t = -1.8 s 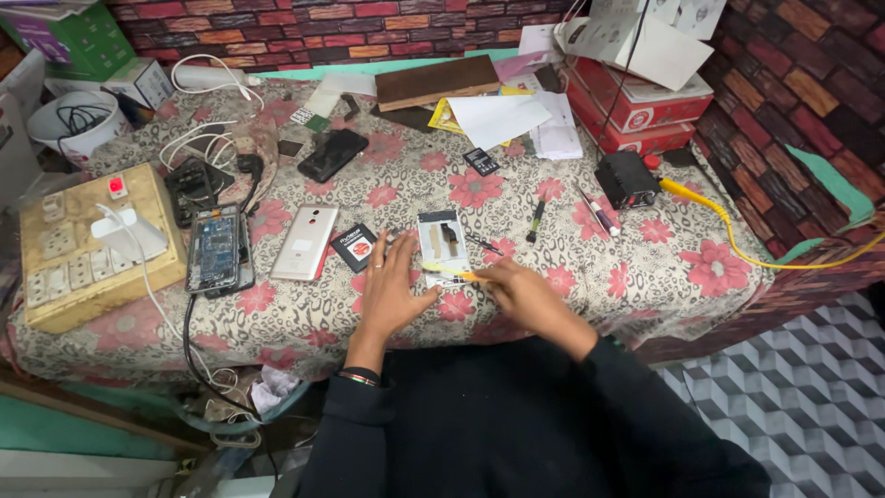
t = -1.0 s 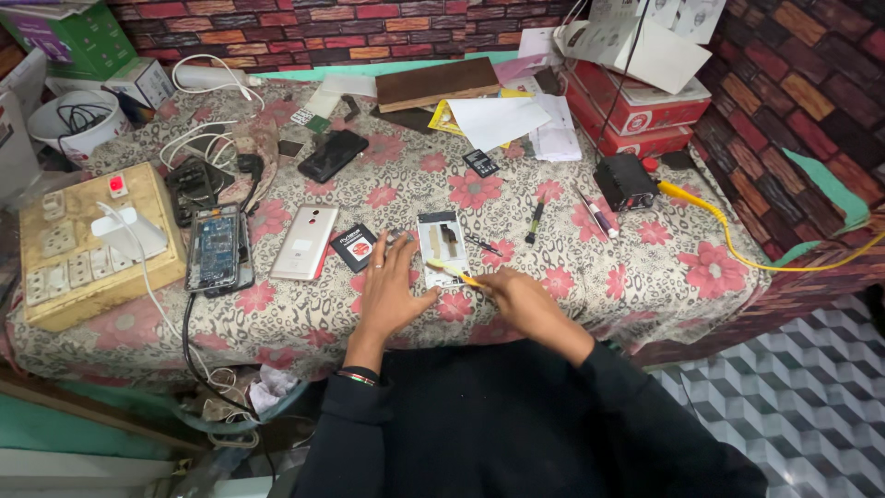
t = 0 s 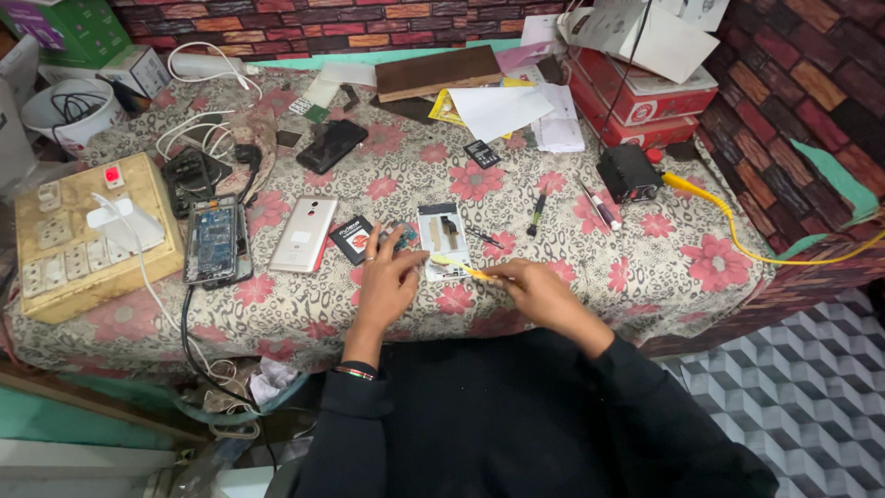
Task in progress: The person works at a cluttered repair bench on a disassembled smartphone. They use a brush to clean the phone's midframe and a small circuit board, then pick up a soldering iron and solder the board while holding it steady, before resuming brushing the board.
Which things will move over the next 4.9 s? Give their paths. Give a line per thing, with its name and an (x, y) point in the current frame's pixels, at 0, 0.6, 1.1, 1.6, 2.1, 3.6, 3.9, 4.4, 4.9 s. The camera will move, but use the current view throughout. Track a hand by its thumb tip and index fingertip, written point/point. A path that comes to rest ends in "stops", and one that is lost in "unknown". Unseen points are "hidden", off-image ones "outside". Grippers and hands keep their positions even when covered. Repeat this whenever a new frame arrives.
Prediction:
yellow toothbrush: (476, 273) (467, 295) (465, 280) (485, 273) (479, 289) (487, 265) (504, 275) (498, 279) (496, 281)
left hand: (411, 270)/(424, 255) (408, 269)/(420, 249) (422, 277)/(422, 249) (433, 278)/(427, 252) stops
right hand: (497, 284)/(487, 272) (497, 302)/(477, 291) (488, 295)/(474, 280) (510, 285)/(497, 272) (511, 300)/(491, 286) (521, 283)/(499, 264) (532, 288)/(512, 273) (531, 290)/(508, 276) (528, 295)/(505, 278)

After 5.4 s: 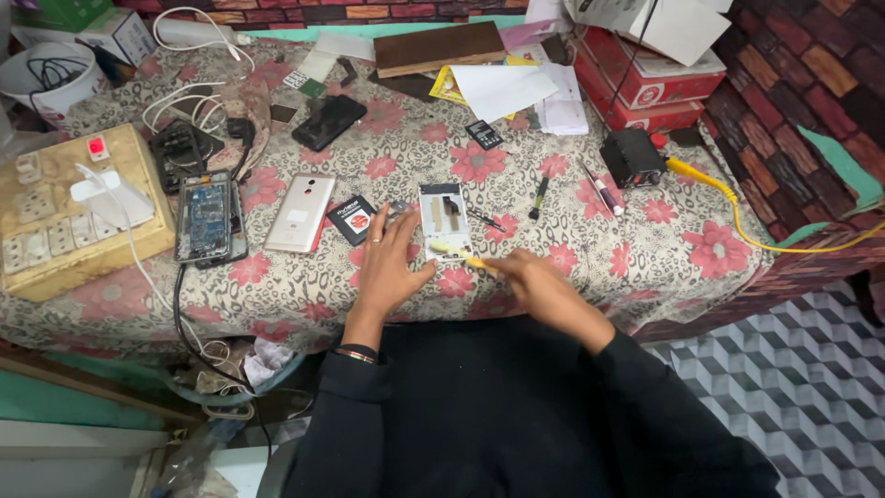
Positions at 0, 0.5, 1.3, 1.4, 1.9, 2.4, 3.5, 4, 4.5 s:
yellow toothbrush: (473, 261) (507, 251) (492, 255) (492, 255) (499, 247) (498, 249) (472, 222) (534, 210) (527, 225)
white phone midframe: (444, 220) (443, 222) (443, 222) (443, 222) (443, 222) (443, 222) (438, 180) stops
small circuit board: (398, 212) (398, 212) (395, 219) (392, 221) (385, 228) (391, 231) (374, 279) (431, 262) (444, 266)
left hand: (433, 264)/(415, 211) (386, 238)/(365, 202) (401, 236)/(375, 216) (401, 238)/(373, 219) (386, 236)/(366, 215) (383, 235)/(375, 241) (361, 294)/(363, 296) (419, 277)/(421, 255) (431, 285)/(433, 257)
right hand: (505, 278)/(486, 258) (532, 263)/(518, 247) (523, 270)/(505, 253) (521, 270)/(504, 252) (524, 263)/(508, 245) (519, 265)/(506, 247) (502, 241)/(481, 224) (549, 254)/(536, 222) (621, 211)/(634, 205)

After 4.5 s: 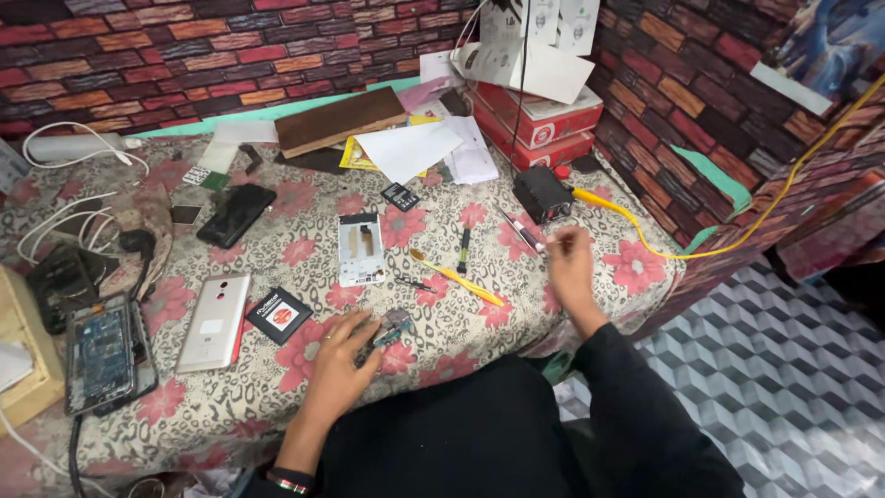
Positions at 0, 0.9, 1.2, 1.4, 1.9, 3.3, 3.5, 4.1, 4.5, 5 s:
yellow soldering iron: (590, 198) (632, 217) (632, 220) (634, 222) (635, 223) (632, 235) (627, 233) stops
black and green screwdriver: (463, 250) (463, 250) (463, 250) (463, 250) (463, 250) (463, 250) (463, 250) (463, 250) (463, 250) (426, 234)
left hand: (379, 351)/(376, 322) (374, 343)/(363, 309) (389, 336)/(356, 315) (371, 340)/(368, 289) (384, 340)/(386, 298) (388, 325)/(362, 297) (377, 292)/(359, 268) (379, 287)/(363, 275) (466, 252)/(449, 238) (424, 235)/(412, 230)
right hand: (548, 235)/(559, 228) (649, 209)/(665, 201) (650, 210)/(659, 201) (654, 211)/(666, 205) (655, 213)/(663, 207) (655, 216)/(642, 216) (652, 214)/(638, 215) (640, 214)/(631, 213) (636, 214)/(626, 213) (632, 217)/(626, 214)

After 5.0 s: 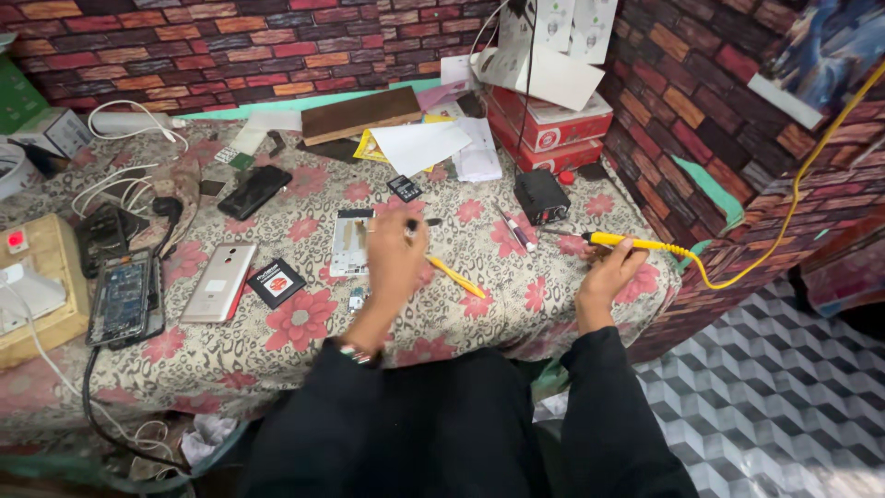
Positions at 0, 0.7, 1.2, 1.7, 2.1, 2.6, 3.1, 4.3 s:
small circuit board: (358, 297) (358, 297) (358, 297) (372, 295) (379, 295) stops
yellow soldering iron: (614, 241) (544, 236) (476, 270) (476, 271) (483, 267) (479, 272) (457, 282) (458, 283)
black and green screwdriver: (420, 224) (304, 321) (315, 322) stops
left hand: (423, 228)/(414, 222) (294, 323)/(290, 321) (311, 326)/(312, 318) (311, 328)/(317, 318) stops
right hand: (637, 230)/(632, 227) (557, 234)/(554, 227) (476, 269)/(478, 261) (475, 272)/(478, 263) (483, 269)/(487, 258) (480, 271)/(484, 261) (450, 289)/(456, 275) (452, 289)/(457, 273)

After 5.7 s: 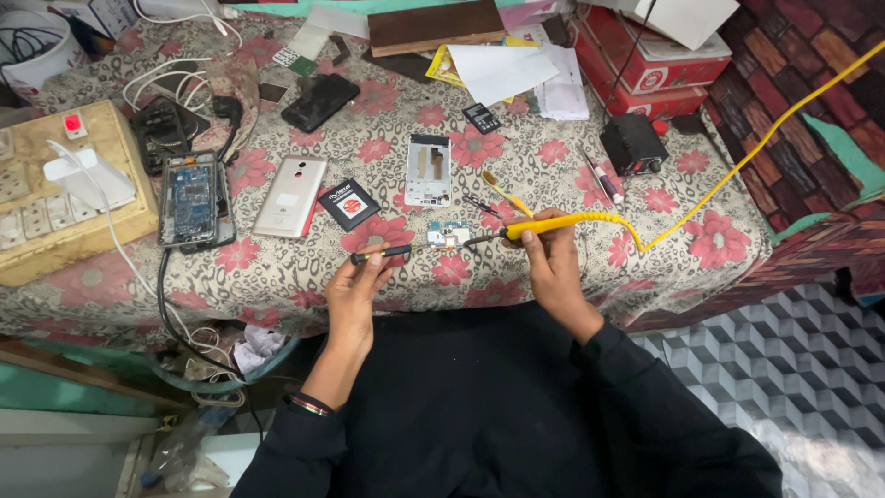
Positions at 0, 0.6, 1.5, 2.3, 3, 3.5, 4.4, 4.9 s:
yellow soldering iron: (535, 227) (543, 223) (535, 225) (533, 228) (530, 229) (522, 233) (512, 240) (507, 239)
right hand: (529, 233)/(536, 217) (537, 228)/(546, 215) (527, 229)/(533, 216) (524, 233)/(530, 220) (522, 235)/(529, 223) (512, 240)/(520, 226) (504, 249)/(511, 235) (497, 247)/(504, 233)

